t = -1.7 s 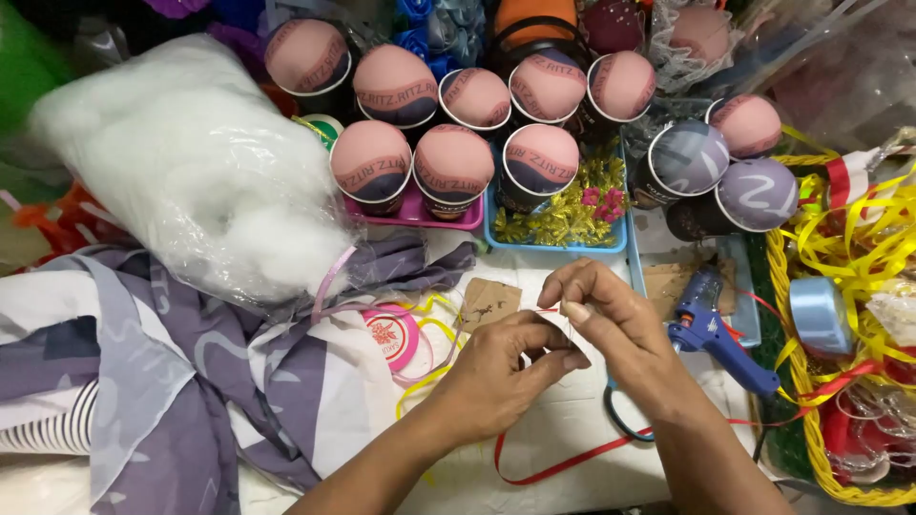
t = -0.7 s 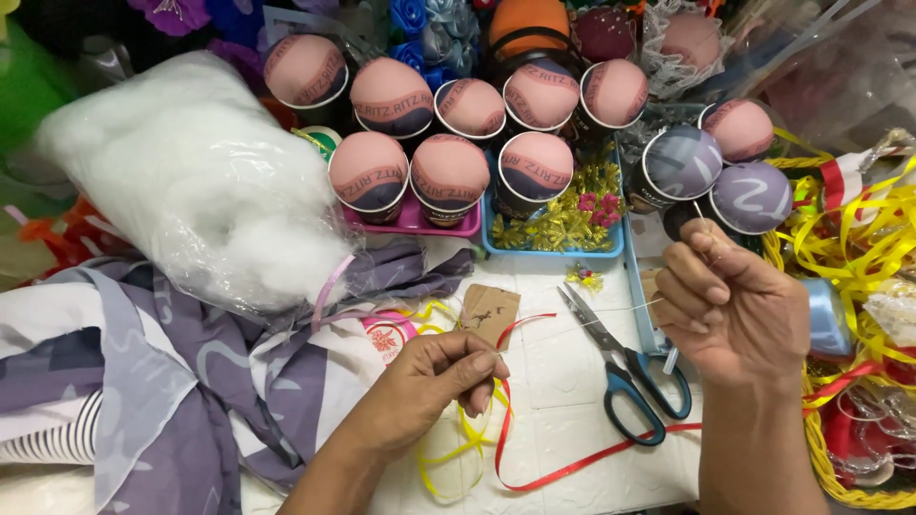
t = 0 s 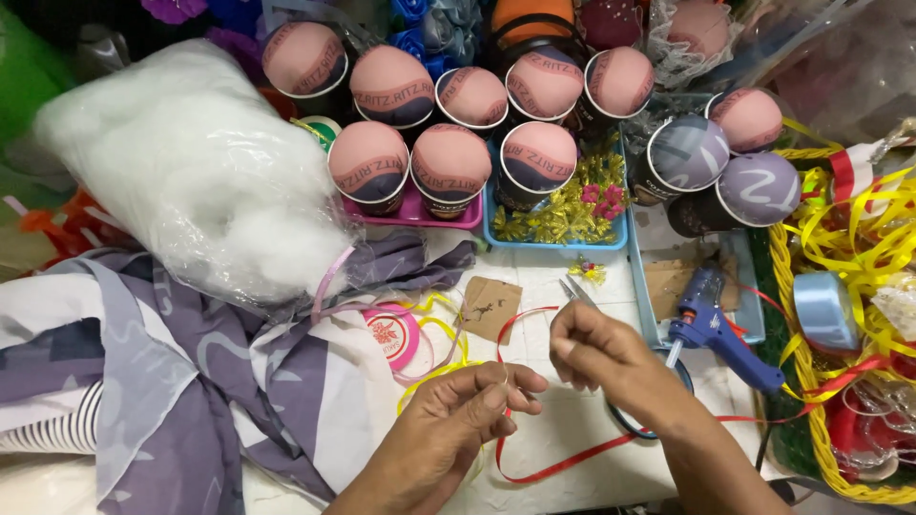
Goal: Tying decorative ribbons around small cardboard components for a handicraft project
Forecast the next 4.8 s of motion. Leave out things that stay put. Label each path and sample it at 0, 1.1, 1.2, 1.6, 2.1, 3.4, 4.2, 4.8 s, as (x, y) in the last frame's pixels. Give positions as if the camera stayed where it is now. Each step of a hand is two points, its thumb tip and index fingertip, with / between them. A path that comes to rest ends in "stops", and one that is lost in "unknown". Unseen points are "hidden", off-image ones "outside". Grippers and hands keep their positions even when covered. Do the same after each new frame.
sewing needle with white thread: (504, 372) (497, 371) (498, 370) (500, 371) (519, 392) (532, 363) (529, 353) (527, 352)
left hand: (505, 392)/(519, 408) (497, 387)/(518, 392) (498, 387)/(519, 398) (499, 386)/(521, 394) (481, 389)/(475, 352) (517, 361)/(522, 376) (517, 351)/(514, 365) (516, 349)/(513, 364)
right hand: (556, 343)/(558, 356) (534, 412)/(504, 399) (519, 417)/(503, 418) (510, 413)/(515, 425) (533, 400)/(539, 417) (541, 364)/(547, 387) (543, 340)/(544, 376) (536, 345)/(548, 375)

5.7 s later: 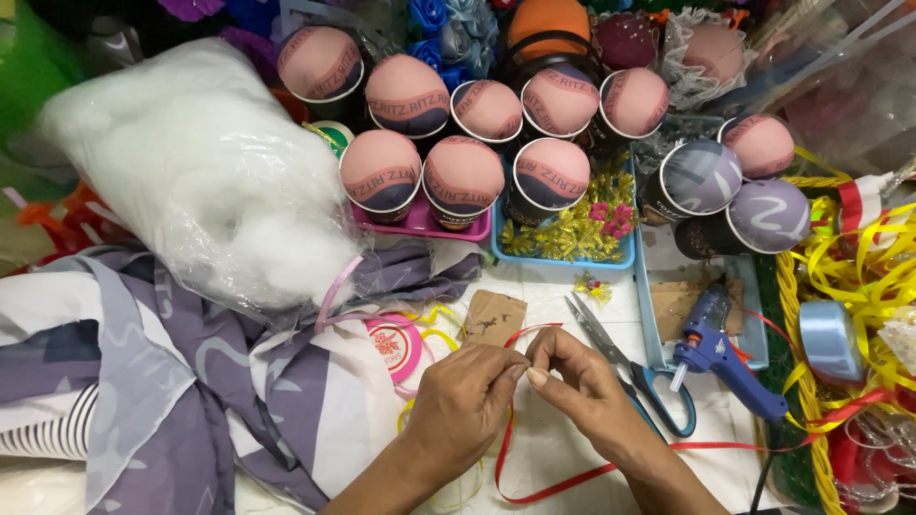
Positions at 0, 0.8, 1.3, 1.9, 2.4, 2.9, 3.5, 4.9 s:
sewing needle with white thread: (528, 366) (528, 367) (522, 361) (517, 351) (486, 327) (511, 351) (505, 347) (520, 353)
left hand: (518, 366)/(521, 365) (514, 364)/(521, 360) (515, 361)/(516, 362) (497, 354)/(506, 358) (462, 332)/(475, 339) (497, 356)/(509, 360) (492, 346)/(495, 350) (507, 355)/(512, 356)
right hand: (531, 370)/(542, 381) (550, 356)/(544, 375) (532, 366)/(521, 358) (565, 370)/(558, 382) (597, 356)/(583, 356) (522, 356)/(519, 366) (530, 350)/(512, 376) (547, 354)/(537, 348)

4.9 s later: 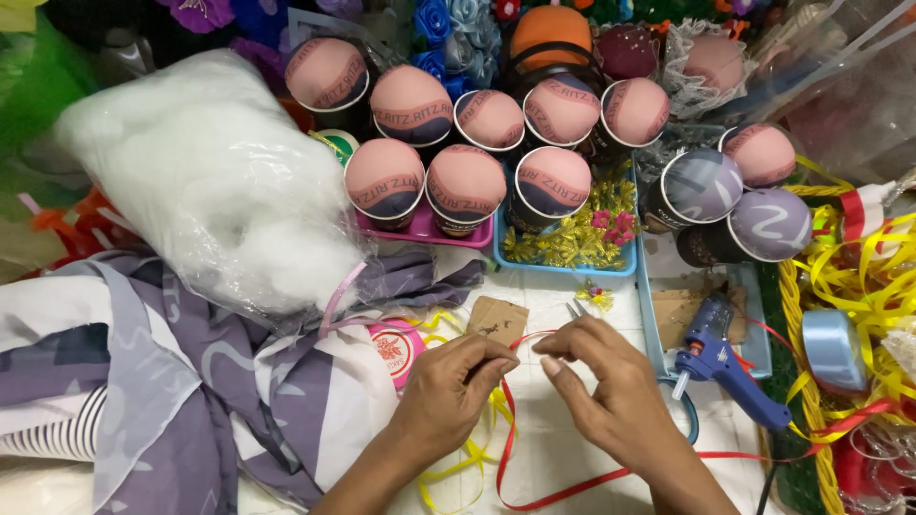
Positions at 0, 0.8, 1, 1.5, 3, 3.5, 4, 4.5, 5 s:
right hand: (547, 359)/(538, 353) (589, 451)/(592, 433) (600, 425)/(581, 392) (538, 364)/(525, 348) (530, 359)/(532, 369) (541, 354)/(533, 360) (526, 366)/(528, 376) (528, 360)/(525, 389) (518, 362)/(530, 380)

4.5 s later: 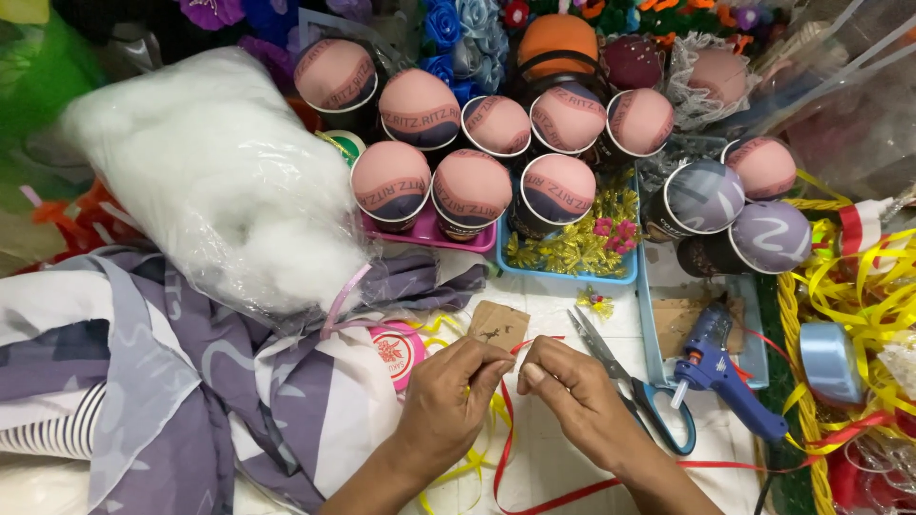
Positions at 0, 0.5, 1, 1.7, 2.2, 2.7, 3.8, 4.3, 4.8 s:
sewing needle with white thread: (518, 360) (517, 360) (523, 359) (519, 358) (519, 362) (520, 362) (530, 403) (565, 405) (605, 378)
left hand: (504, 360)/(509, 363) (507, 357)/(510, 360) (514, 359)/(516, 364) (508, 357)/(513, 360) (504, 357)/(510, 360) (510, 364)/(511, 369) (507, 396)/(512, 414) (398, 365)/(411, 367) outside/(490, 481)
right hand: (529, 366)/(525, 396) (519, 368)/(530, 386) (519, 373)/(530, 386) (525, 361)/(526, 379) (521, 374)/(539, 377) (531, 366)/(520, 360) (590, 391)/(565, 383) (576, 401)/(567, 419) (617, 375)/(620, 395)

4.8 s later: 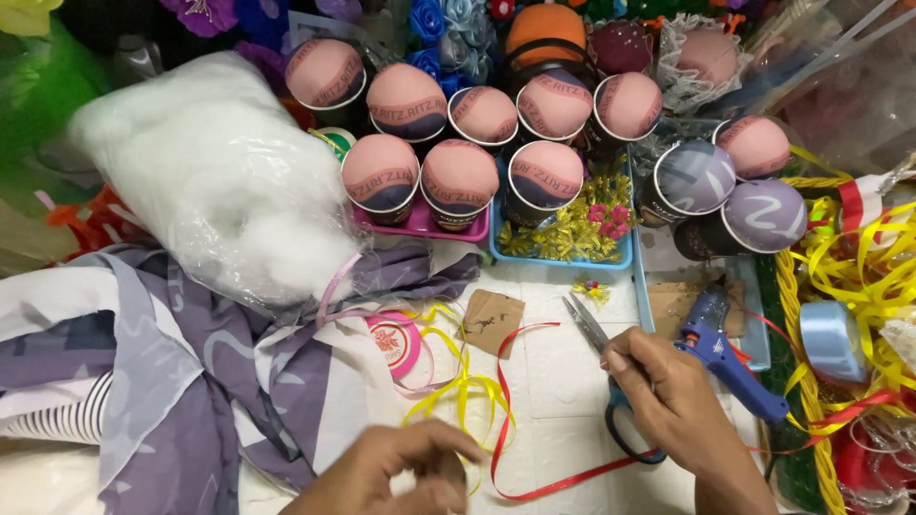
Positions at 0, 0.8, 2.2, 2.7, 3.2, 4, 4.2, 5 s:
sewing needle with white thread: (601, 360) (553, 420) (595, 347) (585, 340) (621, 284) (584, 270) (573, 281) (504, 282)
thin red ribbon: (570, 481) (570, 481) (570, 481) (570, 481) (570, 481) (508, 424) (531, 438) (542, 424)
left hand: (458, 491)/(484, 460) (530, 427)/(536, 450) unknown
right hand: (613, 357)/(617, 377) (579, 413)/(562, 367) (623, 334)/(605, 339) (610, 333)/(590, 338) (626, 289)/(608, 293) (595, 267)/(574, 255) (586, 277)/(595, 231) (521, 280)/(500, 280)

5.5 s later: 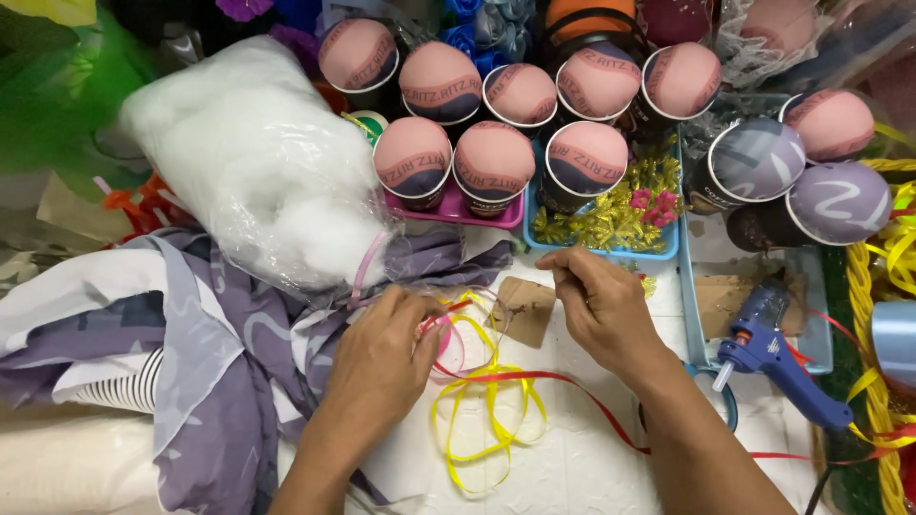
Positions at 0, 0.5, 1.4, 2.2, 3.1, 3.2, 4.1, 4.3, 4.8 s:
sewing needle with white thread: (545, 269) (536, 278) (485, 319) (501, 316) (538, 303) (553, 294) (533, 302) (534, 299) (530, 292)
thin red ribbon: (594, 401) (615, 412) stops
thin pink ribbon: (455, 365) (431, 321) (477, 321) (489, 296) (531, 299) (490, 316) (494, 284) stops
left hand: (436, 330)/(440, 311) (436, 368)/(437, 355) (459, 328)/(457, 322) (452, 298)/(451, 295) (516, 290)/(540, 280) (528, 295)/(545, 287) (535, 315)/(542, 331) (534, 314)/(541, 328) (528, 307)/(539, 310)
right hand: (563, 272)/(543, 267) (555, 282)/(534, 275) (498, 330)/(493, 327) (509, 324)/(508, 353) (552, 301)/(570, 328) (571, 286)/(557, 307) (551, 299)/(543, 298) (549, 298)/(542, 297) (554, 300)/(535, 288)

